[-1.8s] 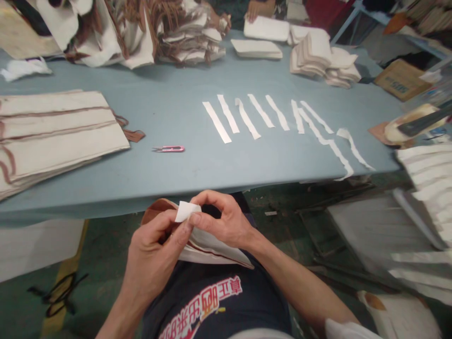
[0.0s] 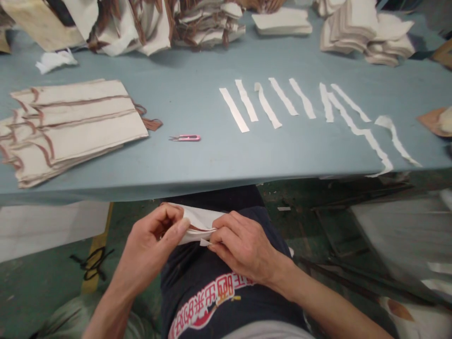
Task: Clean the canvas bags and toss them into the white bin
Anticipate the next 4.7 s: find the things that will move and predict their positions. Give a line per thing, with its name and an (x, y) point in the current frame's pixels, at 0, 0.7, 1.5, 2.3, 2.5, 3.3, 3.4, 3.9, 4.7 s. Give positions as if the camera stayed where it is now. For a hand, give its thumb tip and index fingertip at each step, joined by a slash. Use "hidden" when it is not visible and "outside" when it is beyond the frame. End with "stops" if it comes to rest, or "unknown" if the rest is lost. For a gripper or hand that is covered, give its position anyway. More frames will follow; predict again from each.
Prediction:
white fabric strip: (205, 242) (209, 233) (199, 220) (194, 209) (192, 210) (202, 212) (202, 212) (201, 222) (201, 248)
left hand: (191, 216)/(183, 230) (184, 221)/(186, 230) (191, 213)/(196, 224) (192, 215)/(195, 223) (191, 216)/(196, 221) (187, 214)/(193, 220) (187, 213)/(192, 220) (185, 215)/(196, 218) (189, 216)/(191, 228)
right hand: (207, 240)/(214, 247) (212, 232)/(220, 239) (198, 219)/(215, 232) (194, 203)/(207, 216) (194, 204)/(204, 216) (193, 204)/(204, 216) (194, 204)/(205, 216) (187, 209)/(206, 215) (181, 219)/(199, 225)

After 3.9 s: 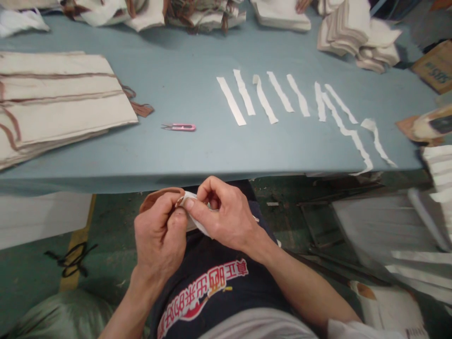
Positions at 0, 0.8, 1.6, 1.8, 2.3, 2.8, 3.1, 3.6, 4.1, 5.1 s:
cream canvas bag with brown trim: (188, 217) (188, 216) (194, 240) (196, 241) (198, 243) (198, 241) (197, 238) (196, 220) stops
white fabric strip: (196, 215) (195, 241) (168, 271) (168, 270) (171, 270) (167, 270) (177, 263) (209, 247) (209, 250) (214, 248)
left hand: (178, 208)/(190, 211) (184, 209)/(185, 221) (166, 218)/(175, 219) (171, 216)/(173, 227) (175, 218)/(171, 231) (177, 211)/(171, 224) (181, 204)/(173, 218) (185, 210)/(183, 216) (178, 208)/(184, 207) (183, 211)/(183, 222)
right hand: (181, 202)/(201, 207) (175, 211)/(194, 218) (168, 212)/(164, 210) (178, 205)/(169, 207) (184, 199)/(182, 209) (184, 205)/(179, 209) (187, 200)/(186, 205) (192, 205)/(193, 200) (195, 206)/(192, 210) (190, 210)/(196, 211)

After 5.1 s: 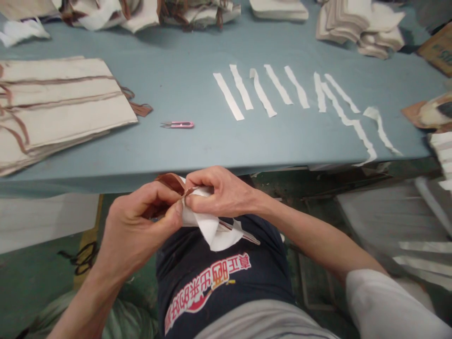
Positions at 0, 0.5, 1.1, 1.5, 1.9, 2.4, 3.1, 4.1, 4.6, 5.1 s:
cream canvas bag with brown trim: (198, 213) (203, 234) (205, 234) (206, 245) (210, 244) (220, 266) (183, 218) hidden hidden hidden
white fabric strip: (213, 237) (199, 261) (216, 272) (216, 285) (219, 285) (211, 301) hidden hidden hidden hidden
cream canvas bag with brown trim: (74, 123) (74, 123) (74, 123) (74, 123) (74, 123) (74, 123) (74, 123) (74, 123) (74, 123) (70, 105)
left hand: (182, 203)/(182, 214) (178, 203)/(182, 224) (196, 230)/(189, 252) (194, 241)/(187, 265) (205, 231)/(175, 264) (184, 249)/(179, 259) (212, 261)/(181, 274) unknown
right hand: (189, 203)/(195, 204) (202, 214)/(209, 212) (206, 221)/(212, 228) (209, 249)/(217, 228) (186, 257)/(219, 239) (196, 240)/(202, 247) unknown

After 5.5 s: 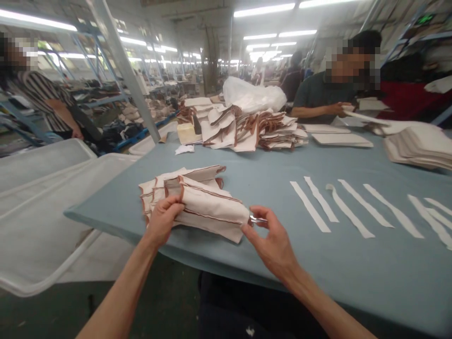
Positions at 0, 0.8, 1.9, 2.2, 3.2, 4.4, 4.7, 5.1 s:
cream canvas bag with brown trim: (212, 211) (211, 229) (225, 267) (247, 285) outside outside outside outside
left hand: (185, 196)/(187, 195) (188, 235)/(188, 237) (187, 194)/(188, 194) (190, 193)/(190, 192) outside outside outside outside
right hand: (241, 227)/(247, 214) (189, 213)/(203, 210) (211, 301)/(216, 314) unknown

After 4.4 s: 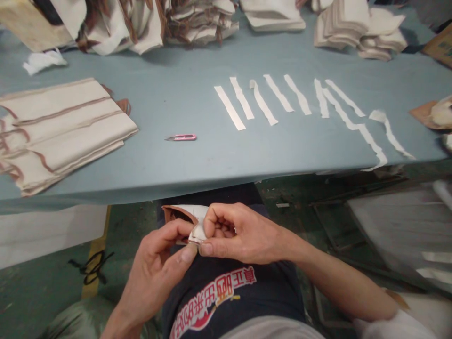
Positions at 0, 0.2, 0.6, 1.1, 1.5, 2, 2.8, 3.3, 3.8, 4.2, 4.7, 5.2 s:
cream canvas bag with brown trim: (198, 224) (196, 223) (202, 215) (213, 221) (214, 218) (211, 210) (207, 211) (204, 211) (208, 211) (205, 209) (205, 211) (207, 215)
left hand: (199, 242)/(205, 246) (201, 236)/(206, 243) (205, 229)/(209, 233) (210, 225)/(213, 231) (213, 222)/(209, 227) (217, 221)/(213, 222) (208, 220)/(209, 219) (208, 217)/(209, 217) (207, 216)/(207, 218) (205, 215)/(208, 220) (207, 213)/(203, 225) (205, 216)/(208, 221)
right hand: (188, 270)/(209, 243) (186, 266)/(209, 241) (195, 252)/(215, 229) (207, 238)/(221, 227) (218, 234)/(224, 228) (220, 223)/(224, 228) (211, 220)/(218, 224) (210, 215)/(217, 219) (210, 212)/(211, 212) (208, 208)/(211, 212) (210, 211)/(211, 213) (214, 211)/(214, 213)

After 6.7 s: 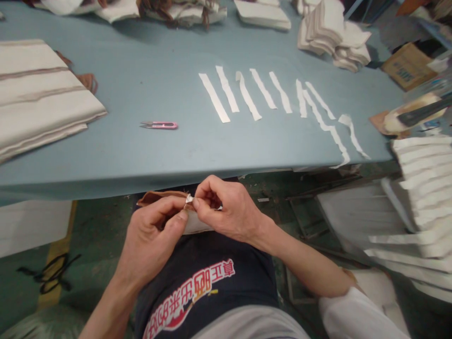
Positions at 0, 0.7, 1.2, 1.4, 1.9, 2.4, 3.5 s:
cream canvas bag with brown trim: (192, 213) (193, 217) (194, 235) (189, 229) (176, 227) (173, 230) (195, 182)
left hand: (186, 211)/(197, 213) (184, 223)/(198, 235) (190, 225)/(185, 250) (184, 221)/(185, 242) (162, 204)/(165, 211) (172, 210)/(162, 226) unknown
right hand: (194, 202)/(199, 205) (192, 213)/(198, 216) (174, 227)/(194, 223) (167, 220)/(192, 219) (161, 213)/(182, 217) (170, 218)/(185, 221) (197, 168)/(201, 184)

